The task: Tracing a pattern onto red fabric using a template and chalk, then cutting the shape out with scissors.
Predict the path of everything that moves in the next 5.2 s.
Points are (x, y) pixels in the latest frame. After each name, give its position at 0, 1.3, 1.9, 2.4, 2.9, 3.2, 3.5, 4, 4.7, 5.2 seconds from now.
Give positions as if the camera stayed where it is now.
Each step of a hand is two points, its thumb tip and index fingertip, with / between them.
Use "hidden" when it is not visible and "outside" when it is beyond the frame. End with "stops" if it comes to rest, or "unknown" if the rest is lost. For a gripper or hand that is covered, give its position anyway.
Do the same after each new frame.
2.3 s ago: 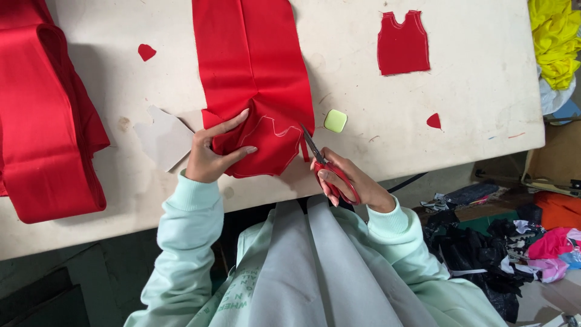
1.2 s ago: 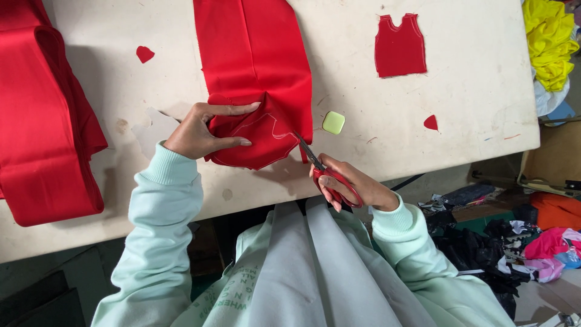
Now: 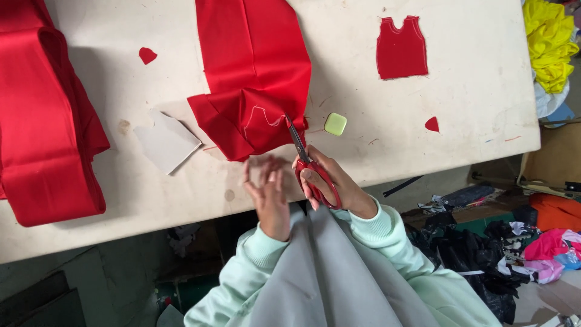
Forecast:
red fabric strip with chalk outline: (257, 84) (255, 91) (254, 92) (255, 91) (255, 92) (255, 91) (254, 88) (257, 90) (256, 90) (256, 95)
left hand: (273, 177)/(241, 161) (265, 152)/(230, 118) (260, 156)/(225, 121) (262, 155)/(226, 122) (262, 156)/(226, 122) (255, 151)/(220, 120) (268, 142)/(224, 102) (270, 145)/(228, 104) (266, 149)/(231, 105) (266, 163)/(236, 139)
right hand: (302, 169)/(297, 168) (317, 175)/(295, 183) (313, 168)/(297, 182) (312, 168)/(307, 181) (312, 170)/(310, 184) (310, 175)/(310, 183) (304, 182)/(306, 183) (314, 171)/(293, 174) (313, 175)/(307, 183) (308, 166)/(300, 179)

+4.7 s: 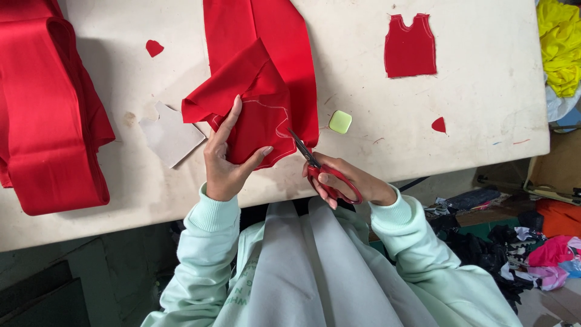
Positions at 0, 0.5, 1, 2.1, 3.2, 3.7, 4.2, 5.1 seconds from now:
red-handled scissors: (319, 168) (313, 165) (321, 161) (313, 159) (316, 153) stops
left hand: (269, 146)/(236, 101) (269, 160)/(240, 135) (271, 166)/(239, 142) (272, 168)/(240, 147) (270, 171)/(241, 147) stops
right hand: (316, 174)/(310, 182) (311, 165)/(303, 178) (316, 166)/(321, 175) (305, 159)/(307, 173) (309, 156)/(312, 169) (312, 156)/(317, 167) (308, 156)/(313, 167) (312, 148)/(312, 164)

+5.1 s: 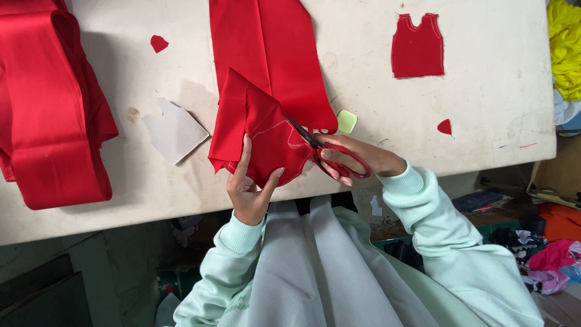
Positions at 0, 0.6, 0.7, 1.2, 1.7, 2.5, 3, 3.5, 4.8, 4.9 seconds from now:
red-handled scissors: (323, 149) (322, 147) (322, 148) (324, 145) (334, 141) (352, 113) (347, 100) (364, 77) (328, 181) (327, 179)
left hand: (279, 173)/(244, 143) (281, 173)/(236, 141) (281, 173)/(235, 141) (282, 175)/(226, 141) (278, 145)/(253, 120) (285, 112)/(276, 101) (273, 121)/(259, 102) (263, 134)/(211, 102) (293, 136)/(285, 110) (290, 138)/(282, 114)
right hand: (319, 148)/(318, 164) (318, 146)/(320, 163) (317, 146)/(319, 163) (318, 150)/(323, 162) (330, 159)/(324, 151) (319, 139)/(332, 107) (310, 120)/(327, 85) (328, 103)/(346, 70) (329, 181)/(321, 195) (326, 181)/(320, 195)

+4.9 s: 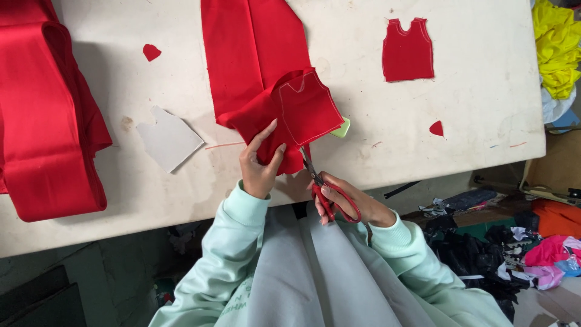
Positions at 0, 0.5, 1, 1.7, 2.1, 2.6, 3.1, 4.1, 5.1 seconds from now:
left hand: (283, 143)/(274, 120) (281, 147)/(273, 128) (284, 149)/(274, 128) (284, 150)/(274, 129) (284, 149)/(274, 128) (283, 149)/(273, 128) (285, 151)/(275, 129) (287, 153)/(272, 126) (289, 154)/(274, 127)
right hand: (319, 185)/(314, 199) (315, 182)/(315, 198) (313, 182)/(312, 194) (319, 181)/(312, 194) (321, 179)/(313, 193) (319, 182)/(314, 193) (316, 179)/(313, 192) (316, 176)/(317, 193) (314, 173)/(312, 189)

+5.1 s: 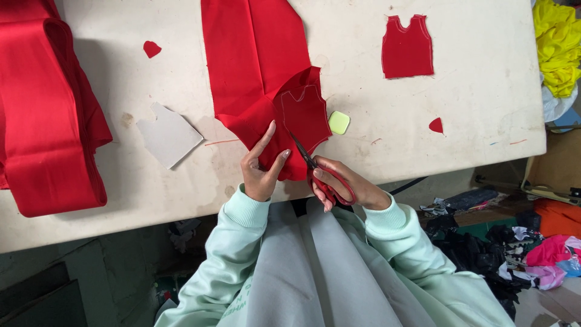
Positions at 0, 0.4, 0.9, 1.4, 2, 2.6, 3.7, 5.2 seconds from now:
red-handled scissors: (317, 170) (315, 170) (313, 173) (310, 173) (308, 170) (307, 170) (309, 167) (303, 170)
left hand: (288, 150)/(273, 123) (283, 146)/(270, 128) (278, 148)/(276, 128) (275, 151)/(266, 120) (277, 153)/(266, 121) (278, 153)/(262, 117) (279, 160)/(266, 120) (280, 146)/(271, 125)
right hand: (312, 168)/(311, 185) (307, 173)/(311, 186) (304, 179)/(306, 185) (304, 176)/(302, 184) (299, 176)/(296, 176) (299, 176)/(296, 176) (304, 170)/(300, 177) (296, 173)/(295, 178)

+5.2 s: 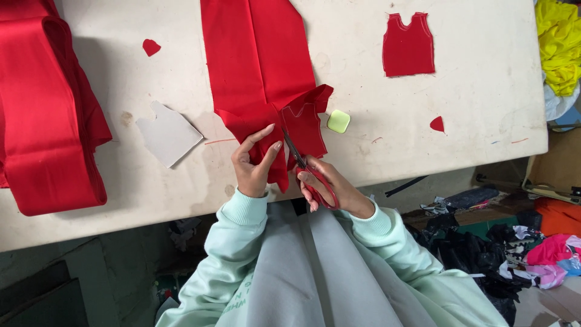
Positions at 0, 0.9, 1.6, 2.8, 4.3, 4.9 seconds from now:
red-handled scissors: (303, 168) (297, 167) (313, 170) (310, 182) (306, 176) (305, 173)
left hand: (281, 145)/(271, 123) (275, 145)/(247, 115) (285, 139)/(275, 126) (287, 145)/(270, 125) stops
right hand: (297, 171)/(295, 177) (293, 170)/(288, 176) (303, 183)/(302, 173) (300, 194)/(301, 185) (299, 181)/(294, 182) (301, 176)/(293, 182)

